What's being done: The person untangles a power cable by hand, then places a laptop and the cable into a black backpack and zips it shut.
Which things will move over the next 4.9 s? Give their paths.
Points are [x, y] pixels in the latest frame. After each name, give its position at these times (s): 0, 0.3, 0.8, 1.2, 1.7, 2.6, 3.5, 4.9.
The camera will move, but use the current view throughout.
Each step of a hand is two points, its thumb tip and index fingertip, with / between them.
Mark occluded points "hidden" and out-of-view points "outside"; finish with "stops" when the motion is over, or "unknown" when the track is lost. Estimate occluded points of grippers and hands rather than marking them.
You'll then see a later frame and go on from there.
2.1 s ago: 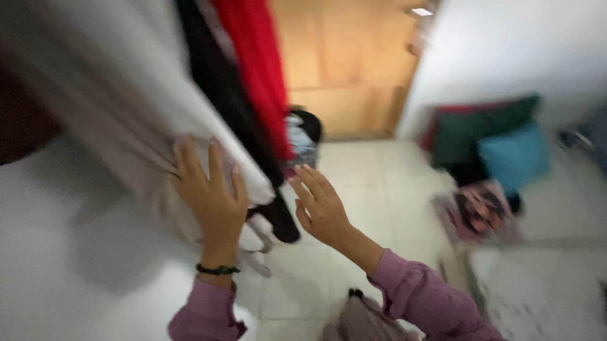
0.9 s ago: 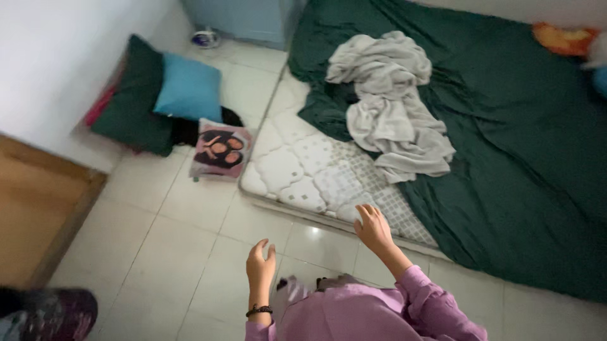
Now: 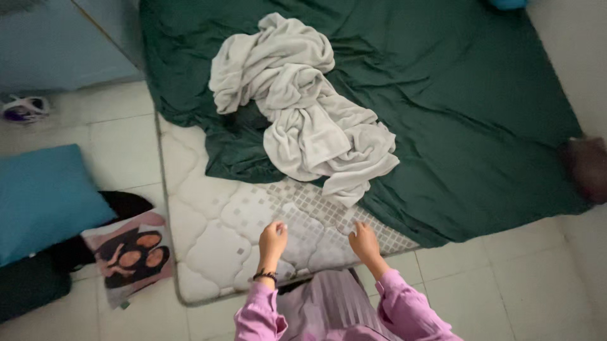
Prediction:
light grey blanket: [302, 109] [302, 109] [301, 95] [304, 111] [312, 118] [326, 122] stops
dark green bed sheet: [398, 99] [398, 99] [398, 99] [387, 73] [369, 79] [326, 79] [295, 50] [343, 111]
left hand: [285, 227]/[281, 224] [303, 175]/[296, 167] [297, 168]/[296, 172] [328, 209]/[328, 204] [255, 251]/[255, 245] [195, 248]/[196, 246] [222, 146]/[224, 134] [199, 182]/[203, 183]
right hand: [353, 234]/[355, 223] [346, 182]/[347, 172] [339, 181]/[341, 176] [332, 178]/[331, 179] [427, 151]/[425, 154] [275, 211]/[282, 207] [235, 138]/[236, 133] [207, 180]/[214, 182]

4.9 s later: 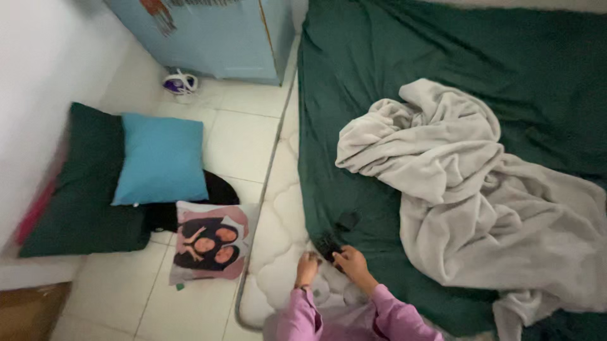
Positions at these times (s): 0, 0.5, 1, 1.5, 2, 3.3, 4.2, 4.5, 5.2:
black power cable with adapter: [329, 248] outside outside outside outside outside outside outside outside
left hand: [317, 247]/[319, 247] outside/[286, 330] outside outside outside outside outside outside outside
right hand: [329, 250]/[334, 252] outside outside outside outside outside outside outside outside

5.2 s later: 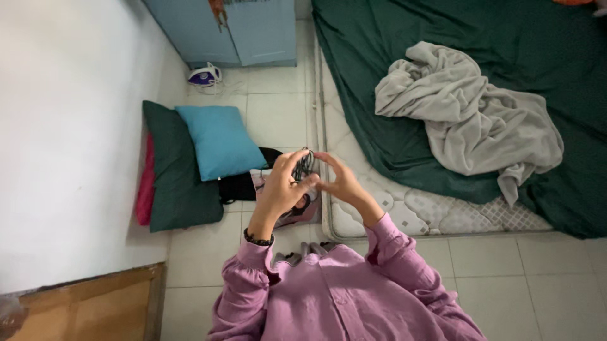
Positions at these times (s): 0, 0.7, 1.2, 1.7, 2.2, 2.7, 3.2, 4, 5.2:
black power cable with adapter: [303, 168] [314, 188] [328, 192] [335, 187] [351, 133] [392, 155] [382, 172] [369, 164] [359, 169]
left hand: [317, 176]/[305, 150] [309, 174]/[301, 178] [302, 173]/[304, 181] [316, 181]/[324, 181] [370, 76]/[389, 76] [376, 98]/[383, 99] [360, 130]/[376, 135] [370, 137]/[367, 143] [366, 142]/[370, 144]
right hand: [315, 183]/[317, 154] [316, 186]/[323, 179] [338, 156]/[334, 166] [367, 133]/[356, 133] [489, 33]/[476, 36] [458, 92]/[443, 102] [410, 150]/[407, 143] [413, 160]/[404, 165] [376, 176]/[361, 168]

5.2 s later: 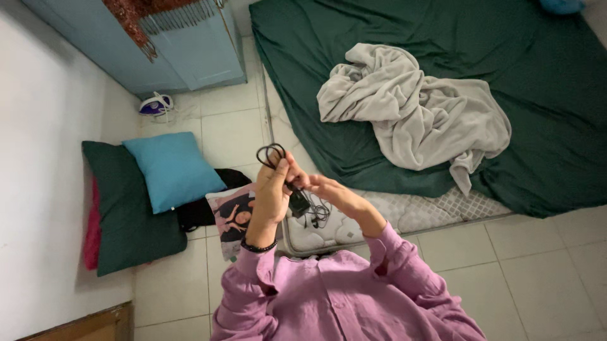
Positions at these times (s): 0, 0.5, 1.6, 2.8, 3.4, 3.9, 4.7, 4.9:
black power cable with adapter: [289, 185] [260, 168] [307, 177] [229, 167] [304, 172] [304, 169] [281, 163] [269, 165]
left hand: [285, 159]/[290, 161] [259, 155]/[265, 155] [321, 179]/[319, 167] [231, 148]/[228, 147] [317, 180]/[306, 171] [308, 164]/[305, 163] [297, 156]/[291, 156] [270, 154]/[279, 155]
right hand: [312, 188]/[300, 181] [324, 193]/[321, 188] [312, 163]/[304, 162] [307, 200]/[302, 194] [312, 152]/[316, 148] [305, 159]/[305, 152] [322, 201]/[320, 195] [341, 193]/[339, 194]

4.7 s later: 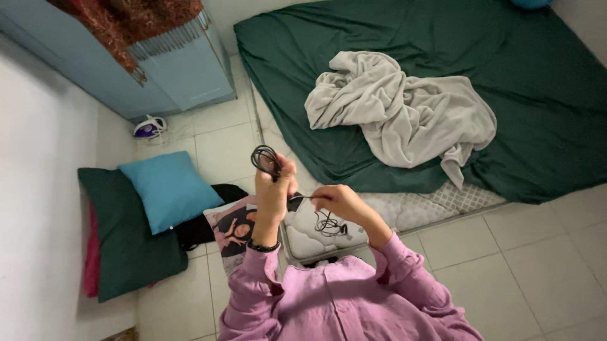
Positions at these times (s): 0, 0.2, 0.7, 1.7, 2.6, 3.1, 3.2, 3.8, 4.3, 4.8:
black power cable with adapter: [273, 170] [262, 174] [330, 203] [477, 191] [592, 129] [543, 122] [522, 128] outside [580, 143] [552, 156]
left hand: [288, 163]/[282, 163] [262, 163]/[270, 163] [355, 225]/[334, 193] [503, 159]/[515, 164] outside/[595, 131] [593, 106]/[590, 113] [577, 106]/[574, 113] outside [604, 129]/[604, 133] [584, 135]/[583, 136]
right hand: [317, 205]/[314, 199] [334, 195]/[333, 197] [348, 212]/[343, 207] [472, 221]/[481, 190] [606, 152]/outside [554, 163]/[546, 144] [544, 166]/[536, 152] outside [605, 157]/[597, 134] [584, 170]/[575, 159]

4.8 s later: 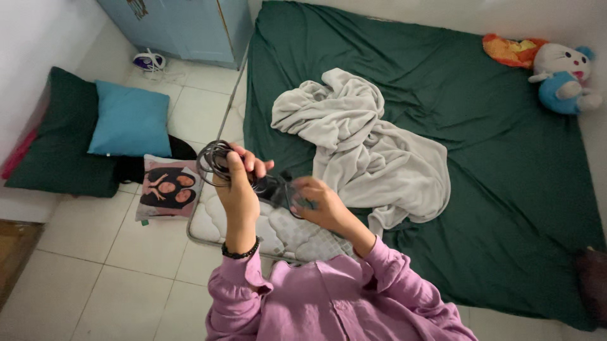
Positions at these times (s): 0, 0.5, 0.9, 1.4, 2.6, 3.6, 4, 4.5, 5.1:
black power cable with adapter: [230, 169] [179, 166] [231, 160] [258, 164] [279, 167] [298, 178] [293, 183] [303, 185] [312, 184]
left hand: [233, 151]/[244, 155] [183, 152]/[193, 158] [248, 150]/[246, 152] [274, 156]/[269, 156] [290, 160]/[289, 150] [319, 198]/[306, 164] [316, 199]/[307, 167] [322, 216]/[311, 160] [315, 201]/[311, 153]
right hand: [298, 209]/[298, 196] [378, 167]/[378, 187] [332, 179]/[324, 168] [310, 203]/[317, 149] [308, 196]/[308, 178] [326, 165]/[325, 154] [327, 192]/[309, 179] [315, 178]/[320, 195] [302, 204]/[308, 197]

